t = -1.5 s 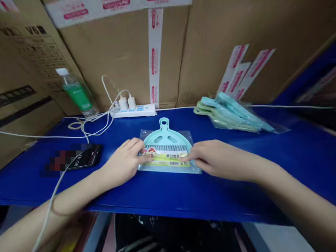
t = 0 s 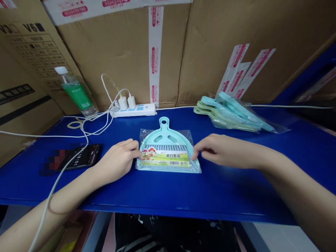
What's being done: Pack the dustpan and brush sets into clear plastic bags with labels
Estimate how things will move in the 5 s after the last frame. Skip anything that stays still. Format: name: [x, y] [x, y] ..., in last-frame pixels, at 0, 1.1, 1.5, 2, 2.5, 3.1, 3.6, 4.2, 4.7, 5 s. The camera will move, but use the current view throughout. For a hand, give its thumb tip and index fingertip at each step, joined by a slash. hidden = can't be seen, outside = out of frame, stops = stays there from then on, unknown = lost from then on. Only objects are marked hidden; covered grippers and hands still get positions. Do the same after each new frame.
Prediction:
left hand: [131, 153]/[141, 161] [148, 163]/[160, 159] [145, 160]/[159, 159] [135, 155]/[152, 159] [131, 151]/[142, 160] [144, 155]/[142, 160] [139, 156]/[141, 156] [140, 156]/[140, 157] [140, 156]/[141, 156] [140, 152]/[140, 156]
right hand: [202, 152]/[192, 162] [177, 160]/[165, 162] [180, 159]/[165, 162] [194, 155]/[177, 160] [201, 151]/[191, 161] [192, 158]/[198, 159] [193, 158]/[198, 155] [192, 158]/[199, 154] [192, 157]/[199, 154] [187, 158]/[199, 156]

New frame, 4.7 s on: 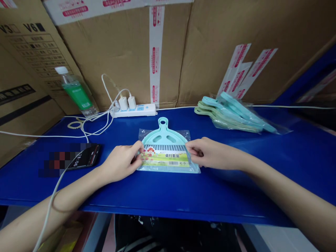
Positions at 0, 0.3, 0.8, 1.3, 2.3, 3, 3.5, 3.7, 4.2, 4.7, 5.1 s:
bagged light blue dustpan and brush set: [165, 149] [165, 149] [165, 149] [165, 149] [165, 144] [152, 138] [150, 136] [150, 136] [150, 135] [146, 134] [142, 132]
stack of bagged blue and green dustpan sets: [236, 115] [236, 115] [236, 115] [236, 115] [238, 114] [242, 115] [240, 117] [241, 118] [247, 115] [245, 115] [236, 117]
left hand: [140, 157]/[141, 157] [141, 152]/[141, 156] [133, 146]/[131, 151] [133, 149]/[140, 144] [146, 159]/[148, 158] [143, 153]/[141, 152] [141, 151]/[140, 151] [142, 151]/[140, 150] [141, 150]/[139, 150] [139, 149]/[136, 149] [136, 148]/[134, 148]
right hand: [193, 158]/[200, 155] [188, 159]/[200, 157] [197, 137]/[205, 141] [197, 135]/[204, 138] [221, 119]/[222, 100] [211, 120]/[211, 101] [212, 116]/[215, 102] [211, 115]/[217, 105] [214, 118]/[216, 111] [216, 120]/[216, 113] [208, 124]/[208, 115]

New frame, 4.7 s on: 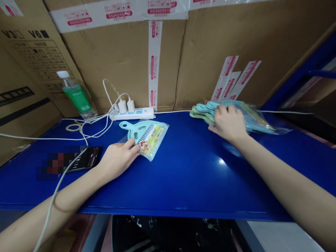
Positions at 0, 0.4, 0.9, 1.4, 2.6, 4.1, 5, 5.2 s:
bagged light blue dustpan and brush set: [145, 136] [141, 134] stops
stack of bagged blue and green dustpan sets: [235, 119] [228, 121] [203, 136] [195, 139] stops
right hand: [210, 123]/[210, 117] [203, 127]/[203, 119] [186, 144]/[180, 139] [179, 147]/[172, 129] [193, 126]/[188, 125] [192, 125]/[204, 138] [197, 120]/[200, 129] [198, 120]/[201, 128]

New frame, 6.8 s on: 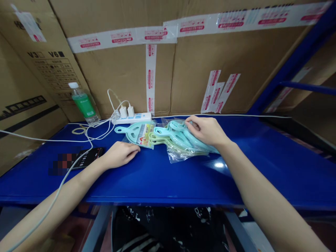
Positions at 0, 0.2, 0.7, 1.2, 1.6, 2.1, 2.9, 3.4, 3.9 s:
left hand: [137, 151]/[138, 154] [137, 151]/[138, 154] [137, 152]/[139, 154] [136, 151]/[135, 154] [134, 153]/[133, 156] [133, 153]/[134, 156] [142, 159]/[131, 165] [136, 159]/[131, 164] [140, 158]/[131, 164]
right hand: [187, 124]/[186, 127] [187, 123]/[188, 126] [186, 124]/[187, 127] [186, 125]/[187, 127] [186, 125]/[187, 127] [185, 125]/[193, 131] [185, 127]/[191, 134] [192, 124]/[189, 127] [207, 127]/[207, 130]

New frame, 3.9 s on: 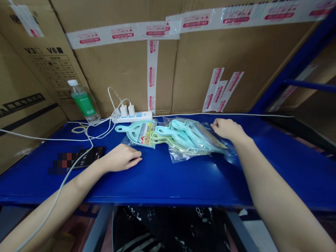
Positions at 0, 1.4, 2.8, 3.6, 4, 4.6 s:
right hand: [208, 126]/[209, 130] [202, 125]/[201, 131] [205, 128]/[204, 134] [210, 129]/[210, 133] unknown

